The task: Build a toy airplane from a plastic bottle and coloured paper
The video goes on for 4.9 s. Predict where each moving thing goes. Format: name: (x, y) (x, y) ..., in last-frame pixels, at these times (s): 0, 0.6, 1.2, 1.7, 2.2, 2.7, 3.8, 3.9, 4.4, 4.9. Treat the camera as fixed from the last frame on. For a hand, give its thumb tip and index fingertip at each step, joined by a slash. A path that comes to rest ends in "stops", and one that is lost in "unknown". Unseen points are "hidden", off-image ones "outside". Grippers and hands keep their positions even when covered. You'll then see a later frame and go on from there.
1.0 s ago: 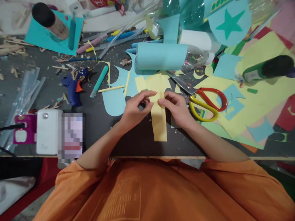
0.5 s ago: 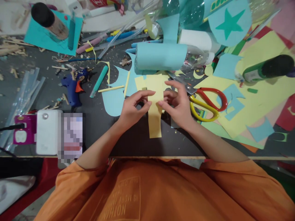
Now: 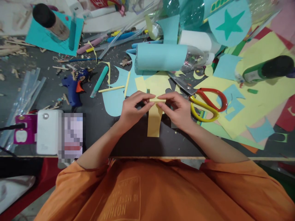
left hand: (153, 102)/(155, 99) (154, 99)/(151, 100) (149, 95)/(148, 99) (145, 93)/(144, 97) (145, 93)/(141, 100) (145, 92)/(141, 99) (143, 90)/(140, 95) (142, 87)/(139, 93) (150, 100)/(151, 103) (152, 101)/(155, 94)
right hand: (158, 104)/(157, 101) (156, 103)/(157, 106) (153, 107)/(157, 110) (153, 105)/(156, 110) (153, 105)/(157, 111) (153, 105)/(157, 110) (156, 101)/(160, 106) (155, 101)/(159, 107) (158, 102)/(158, 89) (156, 102)/(152, 90)

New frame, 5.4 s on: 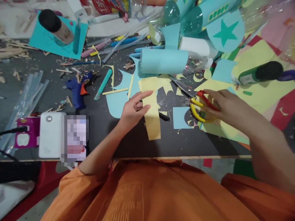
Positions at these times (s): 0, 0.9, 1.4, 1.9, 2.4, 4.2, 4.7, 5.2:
yellow paper strip: (152, 109) (152, 107) (153, 106) (154, 106) (153, 105) (138, 86) (143, 91) (143, 92)
scissors with red and yellow handles: (196, 100) (199, 113) (194, 114) (194, 114) (194, 114) (205, 115) (191, 122) (183, 120)
left hand: (148, 107)/(154, 94) (151, 109)/(157, 97) (153, 111)/(159, 98) (153, 112)/(160, 98) (155, 112)/(160, 98) (143, 90)/(136, 86) (147, 94)/(147, 107) (149, 96)/(150, 107)
right hand: (204, 108)/(202, 92) (192, 121)/(192, 109) (189, 122)/(185, 111) (188, 123)/(186, 111) (189, 122)/(187, 113) (196, 118)/(197, 117) (182, 123)/(189, 130) (174, 120)/(175, 127)

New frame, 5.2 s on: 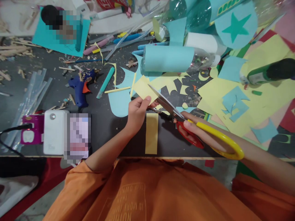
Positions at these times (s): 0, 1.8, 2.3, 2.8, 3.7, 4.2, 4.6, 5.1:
yellow paper strip: (145, 91) (152, 102) (154, 105) (154, 105) (129, 92) (138, 95) (139, 93) (143, 84)
scissors with red and yellow handles: (187, 121) (190, 127) (187, 127) (185, 127) (217, 99) stops
black and silver pen: (158, 111) (158, 111) (158, 111) (158, 111) (158, 111) (158, 111) (156, 110) (190, 105)
left hand: (152, 95)/(152, 106) (152, 97)/(151, 106) (153, 100)/(151, 109) (153, 99)/(152, 109) (121, 79)/(135, 89) (135, 84)/(131, 90) (138, 86)/(133, 92) (145, 89)/(138, 95)
right hand: (178, 120)/(178, 127) (186, 127)/(181, 134) unknown

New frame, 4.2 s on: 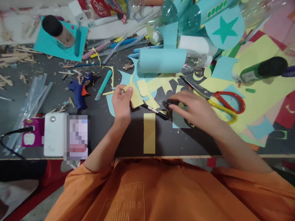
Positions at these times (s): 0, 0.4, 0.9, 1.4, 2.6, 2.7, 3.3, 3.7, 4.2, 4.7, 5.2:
yellow paper strip: (134, 96) (134, 94) (138, 85) (165, 98) (158, 100) stops
black and silver pen: (154, 110) (153, 110) (182, 104) (185, 98) (172, 97) (174, 95) (174, 97) (173, 97) (187, 94) (183, 89) (184, 94)
left hand: (130, 85)/(127, 92) (133, 87)/(129, 93) (140, 89)/(134, 96) (164, 113)/(158, 113) (157, 117)/(159, 110) (157, 118)/(159, 109) (161, 120)/(163, 107) (162, 121)/(164, 109) (161, 118)/(163, 105) (162, 118)/(162, 103) (164, 119)/(163, 102)
right hand: (170, 105)/(168, 101) (149, 112)/(154, 108) (177, 98)/(168, 100) (171, 97)/(175, 92) (165, 99)/(162, 93) (166, 98)/(164, 92) (163, 105)/(163, 93) (164, 105)/(163, 93) (183, 87)/(170, 87) (168, 88)/(165, 88) (162, 95)/(163, 97)

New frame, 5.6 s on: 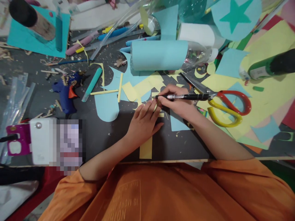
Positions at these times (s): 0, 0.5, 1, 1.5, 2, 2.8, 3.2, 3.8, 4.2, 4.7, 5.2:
black and silver pen: (183, 96) (183, 96) (189, 96) (190, 96) (190, 96) (191, 95) (193, 94) (195, 92) (197, 91) (176, 108) (174, 106)
right hand: (158, 98)/(159, 100) (159, 97)/(160, 99) (163, 94)/(165, 97) (165, 93)/(167, 97) (166, 93)/(168, 97) (166, 92)/(170, 97) (167, 93)/(171, 97) (169, 93)/(173, 97) (168, 94)/(174, 98) (162, 94)/(158, 97) (162, 99)/(158, 95)

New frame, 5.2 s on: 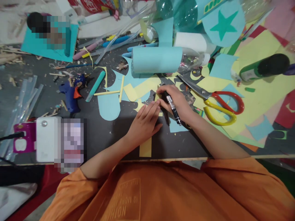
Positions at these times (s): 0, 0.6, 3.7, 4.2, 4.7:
yellow paper strip: (157, 101) (152, 104) hidden (148, 107) (147, 107)
scissors with red and yellow handles: (211, 99) (211, 99) (173, 131) hidden hidden
black and silver pen: (171, 105) (182, 105) (162, 106) stops
left hand: (159, 123)/(160, 109) (153, 100)/(159, 103) unknown
right hand: (160, 99)/(156, 96) (167, 96)/(161, 90) (175, 137)/(168, 140) unknown

